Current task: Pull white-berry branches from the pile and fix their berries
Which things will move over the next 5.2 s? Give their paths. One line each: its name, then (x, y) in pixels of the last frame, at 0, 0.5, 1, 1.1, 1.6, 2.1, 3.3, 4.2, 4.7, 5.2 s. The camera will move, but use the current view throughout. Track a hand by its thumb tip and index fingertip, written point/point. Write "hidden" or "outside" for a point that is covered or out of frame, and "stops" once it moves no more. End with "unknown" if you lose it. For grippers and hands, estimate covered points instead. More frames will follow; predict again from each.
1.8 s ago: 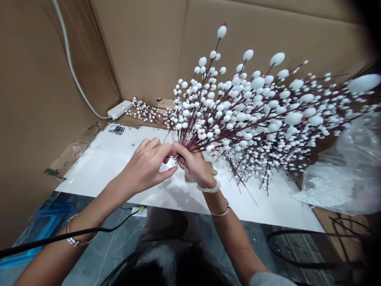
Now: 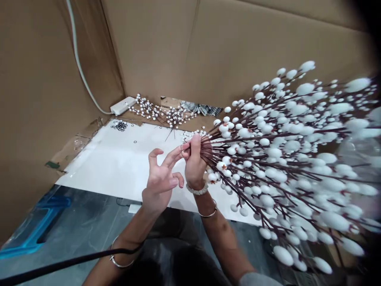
bunch of white-berry branches: (280, 159) (267, 158) (246, 154) (246, 152) (245, 150) (243, 149) (246, 138) (225, 130) (225, 125) (209, 131)
left hand: (181, 178)/(163, 153) (174, 167)/(163, 140) (176, 151)/(163, 149) (176, 151)/(163, 149) (175, 148)/(161, 147) (178, 148)/(159, 147) (174, 146)/(159, 143) (172, 146)/(155, 145) (171, 147)/(154, 144) (170, 148)/(149, 150)

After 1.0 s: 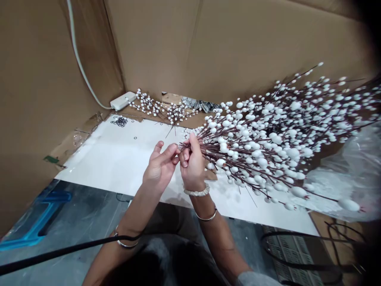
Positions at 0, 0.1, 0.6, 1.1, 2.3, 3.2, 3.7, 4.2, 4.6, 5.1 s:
bunch of white-berry branches: (250, 151) (250, 149) (249, 147) (247, 146) (250, 135) (229, 125) (229, 120) (212, 126) (216, 118) (196, 113)
left hand: (177, 147)/(164, 145) (177, 147)/(164, 145) (176, 144)/(162, 143) (179, 143)/(159, 143) (176, 142)/(160, 138) (174, 142)/(155, 141) (173, 143)/(155, 140) (171, 144)/(150, 145) (171, 143)/(151, 142) (166, 147)/(142, 143)
right hand: (193, 132)/(186, 144) (193, 132)/(186, 144) (193, 130)/(186, 141) (195, 130)/(188, 142) (196, 126)/(189, 140) (192, 126)/(183, 142) (190, 125)/(184, 142) (187, 127)/(181, 144) (179, 129)/(173, 141) (164, 141)/(146, 137)

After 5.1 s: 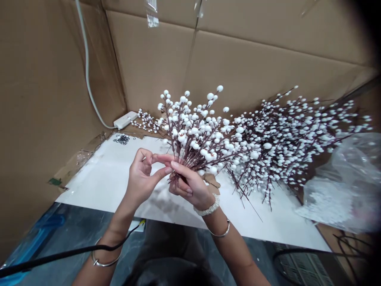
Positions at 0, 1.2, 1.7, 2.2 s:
bunch of white-berry branches: (198, 137) (188, 133) (186, 130) (198, 131)
left hand: (172, 168)/(150, 165) (155, 165)/(155, 164) (158, 168)/(145, 165) (169, 151)/(166, 151)
right hand: (170, 162)/(154, 159) (161, 175)/(153, 187) (161, 176)/(156, 188) (163, 179)/(157, 189)

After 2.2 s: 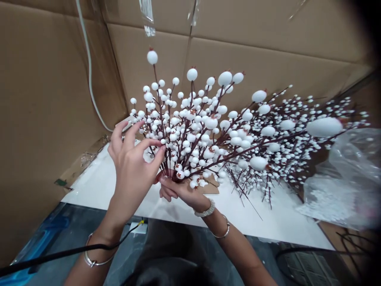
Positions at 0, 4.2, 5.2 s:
bunch of white-berry branches: (192, 131) (191, 115) (163, 119)
right hand: (160, 176)/(155, 186) (165, 147)/(157, 154) (153, 162)/(141, 160)

